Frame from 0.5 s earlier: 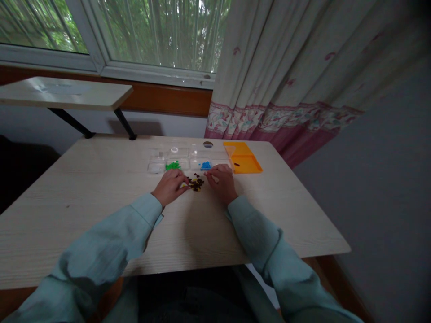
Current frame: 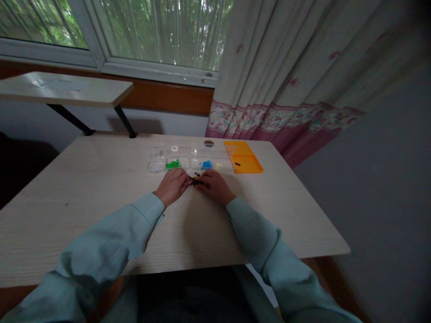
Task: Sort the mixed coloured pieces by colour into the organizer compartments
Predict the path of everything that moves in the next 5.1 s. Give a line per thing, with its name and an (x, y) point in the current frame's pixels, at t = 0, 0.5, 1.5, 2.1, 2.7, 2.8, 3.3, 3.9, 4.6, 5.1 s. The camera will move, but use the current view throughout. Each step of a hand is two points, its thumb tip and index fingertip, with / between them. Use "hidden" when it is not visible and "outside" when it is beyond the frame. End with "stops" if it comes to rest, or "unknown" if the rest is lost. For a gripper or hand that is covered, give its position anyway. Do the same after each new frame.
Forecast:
small dark brown bead: hidden (193, 176) (240, 165) (240, 166) (238, 166) (238, 166) (238, 166) (238, 166) (238, 166) hidden
small dark brown bead: hidden hidden hidden hidden hidden hidden hidden hidden (192, 177) (242, 165)
left hand: (191, 182)/(189, 182) (191, 176)/(190, 180) (183, 172)/(182, 176) (183, 173)/(183, 176) (192, 185)/(192, 180) (192, 185)/(192, 180) (193, 184)/(193, 182) (189, 176)/(189, 179) stops
right hand: (197, 186)/(194, 181) (193, 183)/(192, 177) (243, 165)/(244, 166) (247, 162)/(247, 162) (208, 171)/(207, 172) (206, 173)/(204, 173) (203, 174)/(202, 175) (198, 180)/(196, 177) (194, 181)/(192, 180) (244, 160)/(242, 165)

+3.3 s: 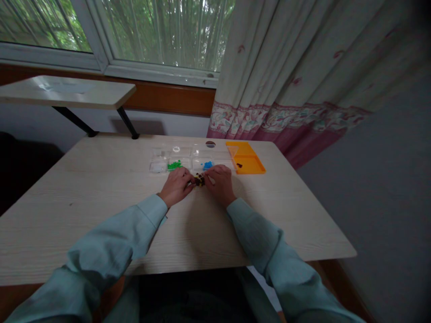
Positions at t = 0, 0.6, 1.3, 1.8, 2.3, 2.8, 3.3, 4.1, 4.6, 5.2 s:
small dark brown bead: hidden hidden (194, 178) (244, 165) stops
left hand: (195, 185)/(194, 183) (191, 177)/(191, 180) (192, 178)/(192, 183) (190, 176)/(191, 182) (190, 176)/(191, 181) (194, 185)/(196, 181) (193, 183)/(196, 182) (198, 184)/(195, 183) (193, 174)/(193, 177) (194, 176)/(194, 172)
right hand: (205, 175)/(204, 176) (200, 181)/(198, 178) (196, 182)/(193, 181) (246, 160)/(244, 165) (248, 164)/(248, 168) (219, 167)/(218, 169) (208, 173)/(207, 175) (208, 174)/(206, 176) (199, 181)/(196, 175) (197, 181)/(194, 176)

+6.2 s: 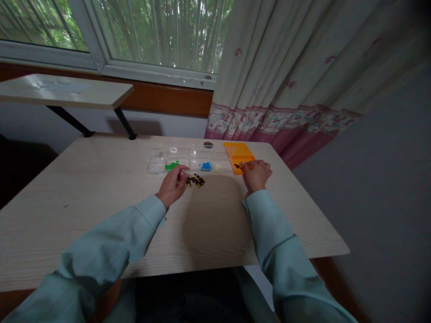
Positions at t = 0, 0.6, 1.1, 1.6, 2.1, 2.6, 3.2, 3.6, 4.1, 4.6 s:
small dark brown bead: hidden hidden hidden hidden hidden hidden (193, 176) (204, 171) (242, 166) (244, 165)
left hand: (187, 174)/(189, 170) (187, 175)/(189, 172) (193, 185)/(192, 179) (191, 182)/(193, 178) (192, 184)/(192, 179) (192, 178)/(190, 180) (191, 175)/(190, 180) stops
right hand: (245, 163)/(246, 165) (245, 160)/(243, 161) (204, 179)/(204, 177) (199, 183)/(199, 181) (200, 185)/(199, 180) (201, 181)/(197, 178) (194, 181)/(193, 177) (206, 173)/(204, 173) (247, 164)/(247, 166) (249, 163)/(249, 165)

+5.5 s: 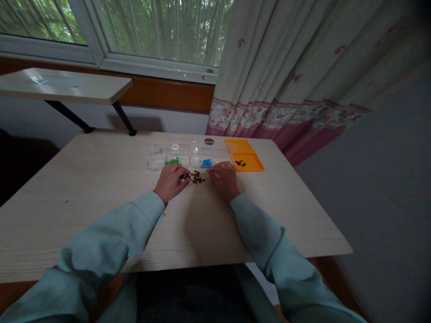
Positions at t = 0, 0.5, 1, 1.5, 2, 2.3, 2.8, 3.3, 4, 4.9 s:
small dark brown bead: hidden hidden hidden hidden hidden hidden (191, 174) (193, 176) (241, 160) hidden
right hand: (208, 170)/(208, 172) (208, 170)/(208, 172) (208, 170)/(208, 172) (208, 171)/(208, 173) (205, 174)/(204, 175) (205, 174)/(204, 175) (199, 178)/(195, 174) (195, 180)/(194, 177) (244, 158)/(243, 159) (229, 160)/(227, 162)

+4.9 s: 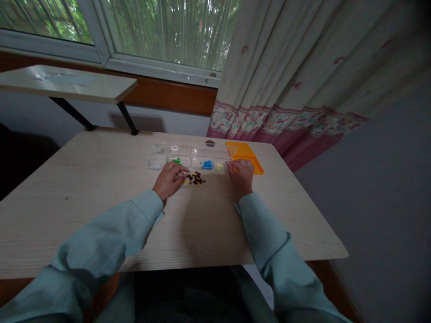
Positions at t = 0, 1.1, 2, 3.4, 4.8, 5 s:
left hand: (187, 174)/(189, 172) (190, 175)/(188, 177) (192, 174)/(188, 181) (188, 171)/(191, 175) (194, 181)/(194, 180) (194, 180)/(193, 181)
right hand: (229, 163)/(227, 165) (200, 177)/(199, 177) (194, 180)/(193, 178) unknown

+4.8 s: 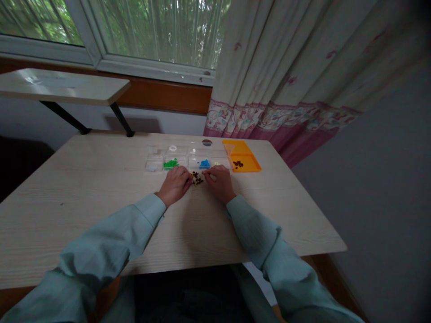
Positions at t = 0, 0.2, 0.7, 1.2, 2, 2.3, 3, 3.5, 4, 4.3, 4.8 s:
small dark brown bead: hidden hidden (190, 175) (191, 176) (241, 166) (238, 163) hidden hidden hidden hidden hidden
left hand: (192, 181)/(192, 180) (192, 180)/(191, 181) (188, 174)/(188, 176) (189, 175)/(189, 177) (187, 175)/(187, 177) (189, 176)/(189, 177) (200, 189)/(200, 185) (194, 183)/(191, 182) (188, 169)/(187, 175) (190, 171)/(190, 177) (191, 172)/(191, 179)
right hand: (203, 173)/(203, 174) (202, 174)/(202, 177) (195, 181)/(194, 176) (193, 179)/(193, 178) (243, 165)/(243, 166) (241, 161)/(239, 163) (214, 168)/(212, 169) (204, 175)/(203, 175) (197, 177)/(194, 174) (193, 179)/(189, 173) (194, 178)/(191, 177)

